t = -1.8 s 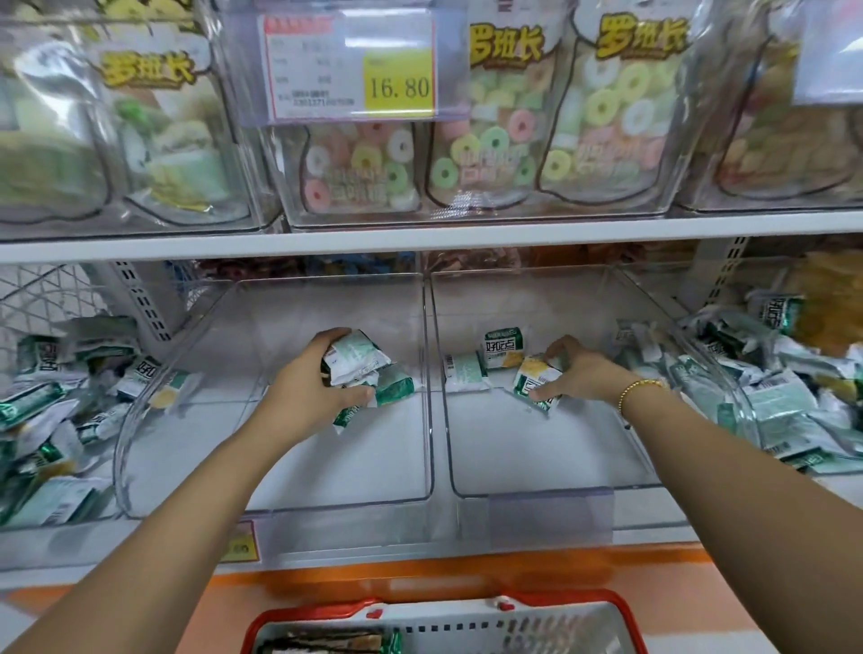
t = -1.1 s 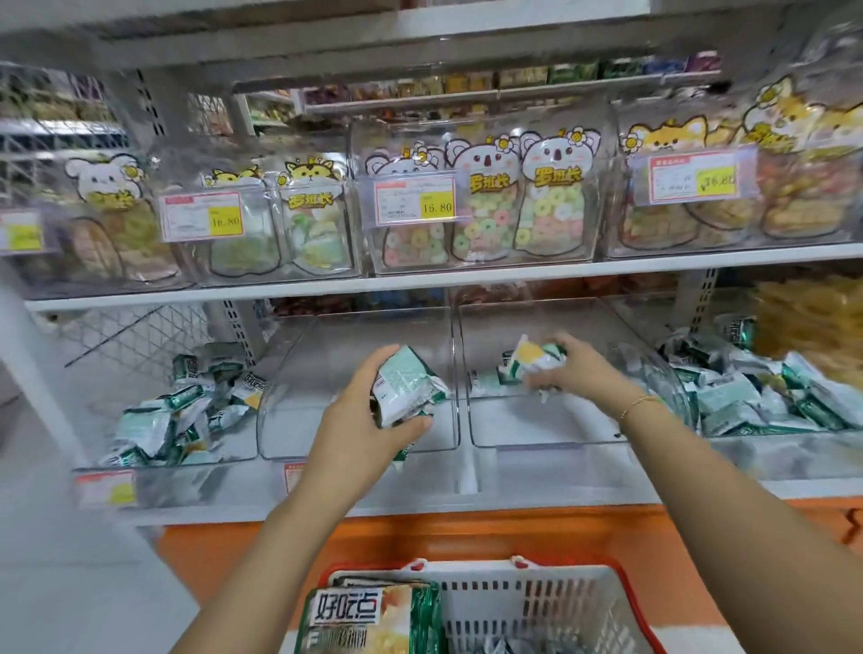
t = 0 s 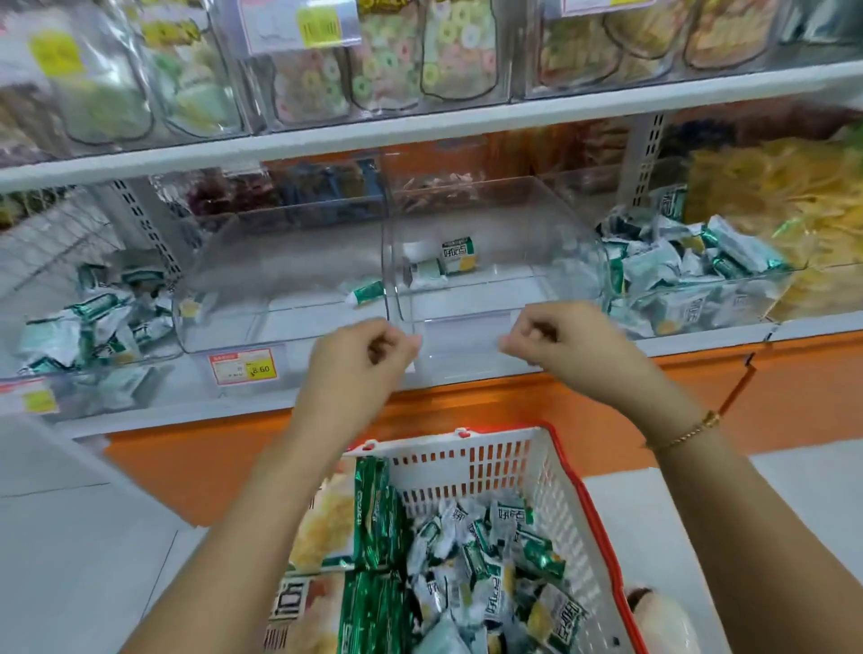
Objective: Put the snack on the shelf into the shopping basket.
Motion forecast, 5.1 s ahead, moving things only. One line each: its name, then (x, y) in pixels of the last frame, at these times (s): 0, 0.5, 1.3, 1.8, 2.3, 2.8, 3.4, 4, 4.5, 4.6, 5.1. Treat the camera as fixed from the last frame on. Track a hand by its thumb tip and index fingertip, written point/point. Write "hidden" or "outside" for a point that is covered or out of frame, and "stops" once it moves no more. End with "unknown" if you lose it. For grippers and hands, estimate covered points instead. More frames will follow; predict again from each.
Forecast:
green-white snack packet: (365, 291) (372, 290) (364, 305) (350, 280) (461, 545) hidden hidden hidden hidden hidden hidden
pair of green-white snack packets: (442, 264) (442, 264) (424, 278) (443, 269) (501, 446) (519, 515) hidden hidden hidden hidden hidden
handful of green-white snack packets: hidden hidden hidden hidden hidden hidden hidden (650, 258) (709, 225) (713, 228) (486, 442)
handful of green-white snack packets: hidden hidden hidden hidden hidden hidden hidden (712, 260) (719, 253) (725, 245) (561, 423)
left hand: (420, 334)/(412, 356) (367, 288)/(359, 263) (373, 300)/(360, 285) (370, 273)/(338, 246) (488, 546)/(454, 521) (495, 505)/(493, 496) (656, 249)/(648, 223) (667, 286)/(644, 272) (712, 236)/(709, 194) (710, 242)/(713, 199) (501, 438)/(472, 407)
right hand: (498, 339)/(524, 355) (467, 275)/(467, 231) (415, 312)/(411, 266) (438, 292)/(447, 264) (500, 476)/(496, 427) (524, 470)/(528, 476) (721, 266)/(736, 221) (698, 274)/(707, 236) (706, 279)/(706, 233) (707, 267)/(711, 223) (566, 450)/(536, 406)

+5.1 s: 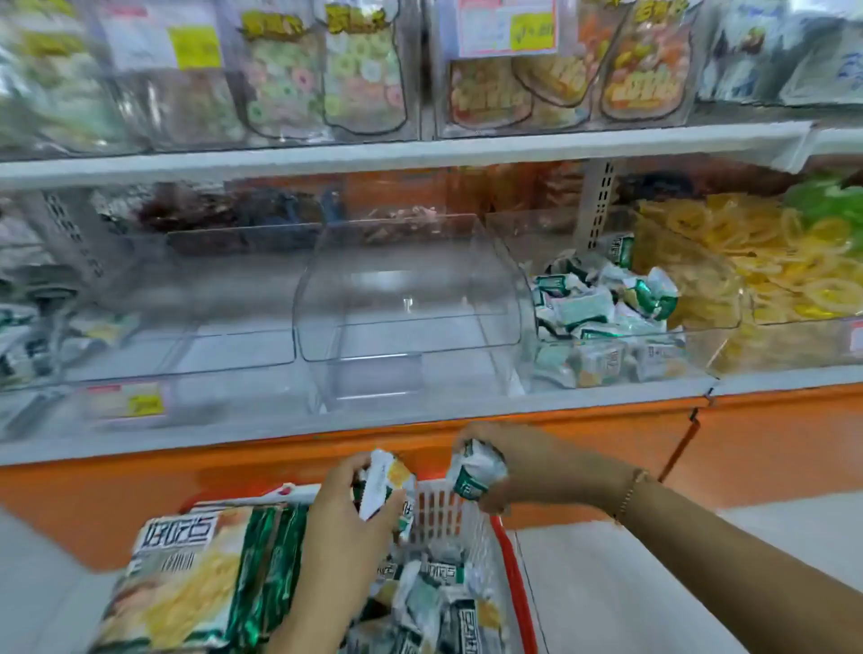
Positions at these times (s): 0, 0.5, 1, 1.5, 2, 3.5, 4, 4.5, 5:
handful of green-white snack packets: (384, 491) (377, 574) hidden hidden hidden hidden hidden hidden hidden
handful of green-white snack packets: (476, 471) (418, 551) hidden hidden hidden hidden hidden hidden hidden
handful of green-white snack packets: hidden hidden hidden (588, 291) (583, 293) (480, 345) (353, 622) hidden hidden
handful of green-white snack packets: hidden hidden hidden (634, 278) (628, 286) (591, 267) outside hidden hidden
left hand: (407, 485)/(382, 448) (367, 535)/(375, 528) (595, 271)/(593, 271) (596, 306)/(584, 260) (602, 316)/(581, 276) (505, 393)/(498, 309) outside/(352, 575) (496, 348)/(488, 362) (585, 295)/(599, 246)
right hand: (478, 502)/(452, 450) (414, 568)/(405, 536) (630, 293)/(647, 270) (619, 308)/(659, 268) (615, 309)/(644, 275) (573, 302)/(572, 237) outside/(400, 612) (567, 318)/(597, 341) (638, 328)/(643, 283)

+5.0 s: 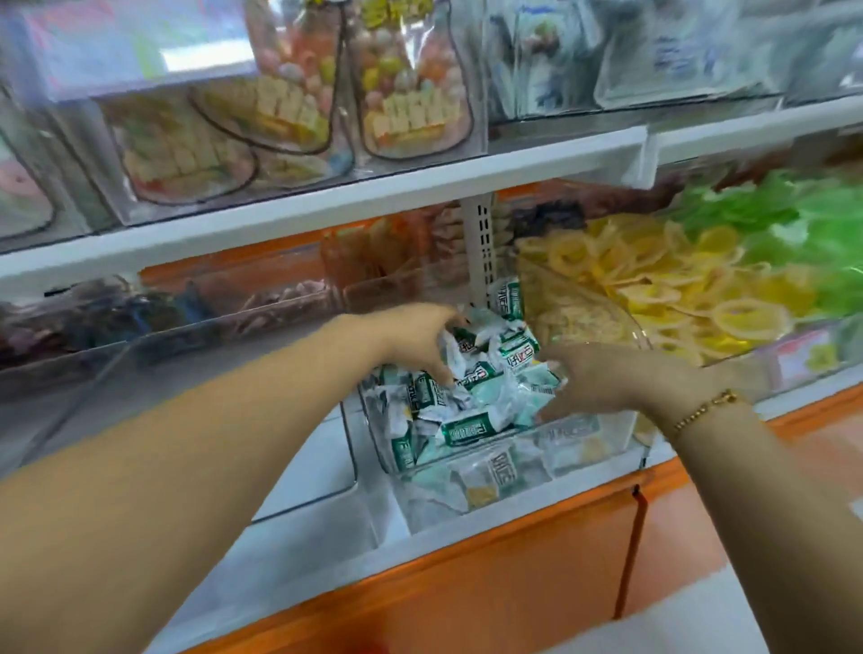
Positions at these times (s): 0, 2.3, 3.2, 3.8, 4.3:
handful of green-white snack packets: (488, 378) outside hidden hidden hidden
handful of green-white snack packets: hidden hidden (423, 429) (445, 419) (458, 400)
left hand: (460, 381)/(469, 312) outside (409, 398)/(417, 361) (414, 433)/(434, 402) (427, 438)/(435, 416)
right hand: (527, 416)/(528, 348) outside (439, 443)/(449, 391) (475, 447)/(451, 394) (481, 391)/(476, 355)

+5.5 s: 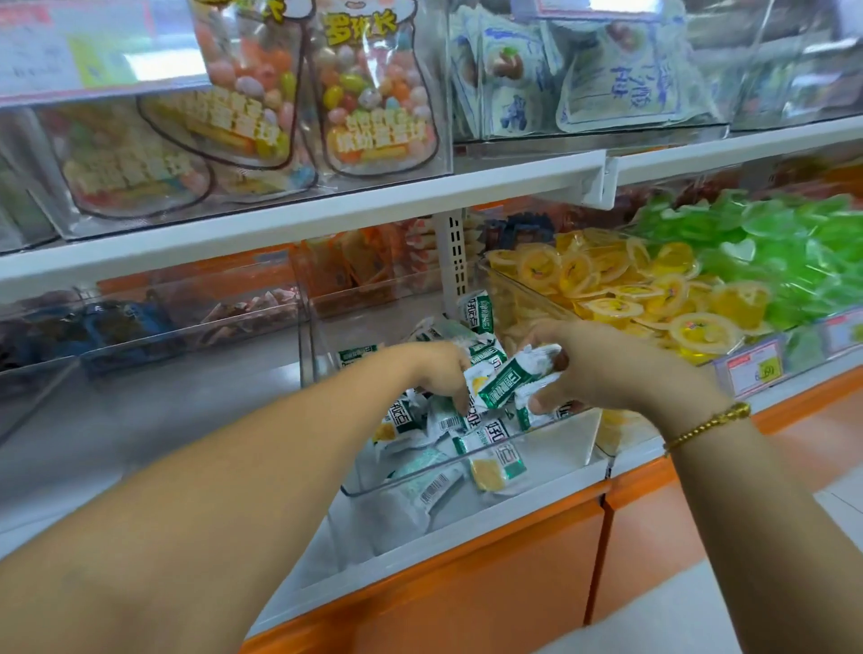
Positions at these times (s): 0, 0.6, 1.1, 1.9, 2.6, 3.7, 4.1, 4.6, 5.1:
handful of green-white snack packets: (502, 383) (487, 373) (271, 436) outside hidden hidden hidden hidden hidden
handful of green-white snack packets: hidden hidden hidden (446, 434) (446, 434) (446, 434) (438, 439) (440, 440) (448, 368)
left hand: (467, 414)/(458, 394) (460, 402)/(438, 371) (248, 447)/(196, 431) outside (437, 416)/(440, 384) (417, 434)/(385, 401) (413, 461)/(395, 413) (422, 475)/(414, 409) (411, 421)/(405, 352)
right hand: (527, 404)/(512, 345) (514, 398)/(503, 344) (368, 486)/(332, 398) outside (482, 416)/(501, 414) (475, 431)/(509, 346) (468, 441)/(487, 387) (470, 447)/(465, 376) (474, 382)/(485, 308)

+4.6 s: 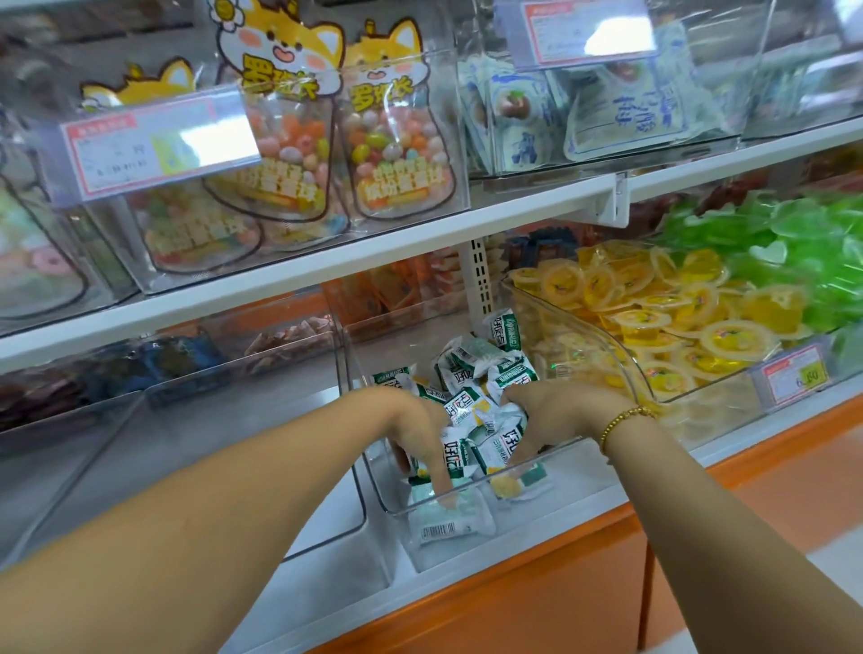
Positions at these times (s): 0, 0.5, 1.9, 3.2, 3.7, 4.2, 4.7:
handful of green-white snack packets: (475, 458) (478, 388) hidden hidden hidden hidden hidden
handful of green-white snack packets: hidden hidden (460, 387) (460, 387) (456, 387) (462, 395) (487, 379)
left hand: (459, 492)/(448, 428) (446, 440)/(437, 374) outside (417, 424)/(430, 373) (414, 411)/(431, 385) (417, 406)/(434, 387) (438, 405)/(448, 377)
right hand: (505, 464)/(496, 394) (504, 401)/(511, 328) (301, 629)/(372, 639) (512, 412)/(481, 343) (524, 422)/(501, 367) (506, 424)/(511, 392) (506, 398)/(520, 350)

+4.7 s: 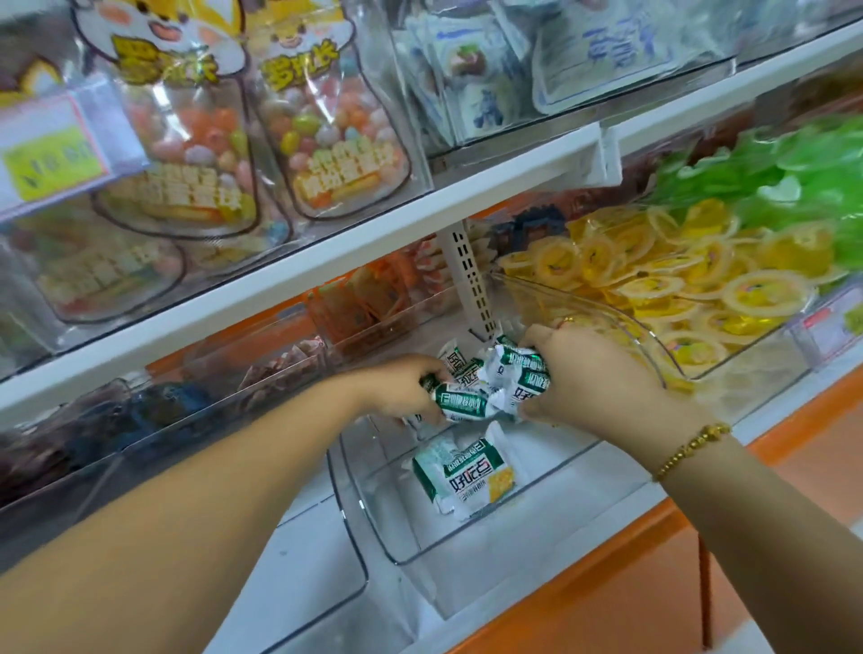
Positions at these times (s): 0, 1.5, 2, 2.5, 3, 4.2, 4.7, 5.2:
handful of green-white snack packets: (488, 384) outside hidden hidden hidden hidden hidden hidden
pair of green-white snack packets: (465, 475) (465, 475) (465, 475) (473, 481) (465, 493) outside outside hidden
handful of green-white snack packets: hidden (487, 380) (487, 380) (471, 380) (486, 391) (402, 391) outside hidden
left hand: (441, 419)/(448, 385) outside (440, 424)/(431, 390) (484, 482)/(458, 451) (474, 494)/(476, 474) outside/(16, 640) outside outside
right hand: (514, 401)/(520, 345) outside (515, 399)/(509, 357) (500, 373)/(455, 345) (500, 422)/(472, 373) (409, 436)/(380, 343) outside outside

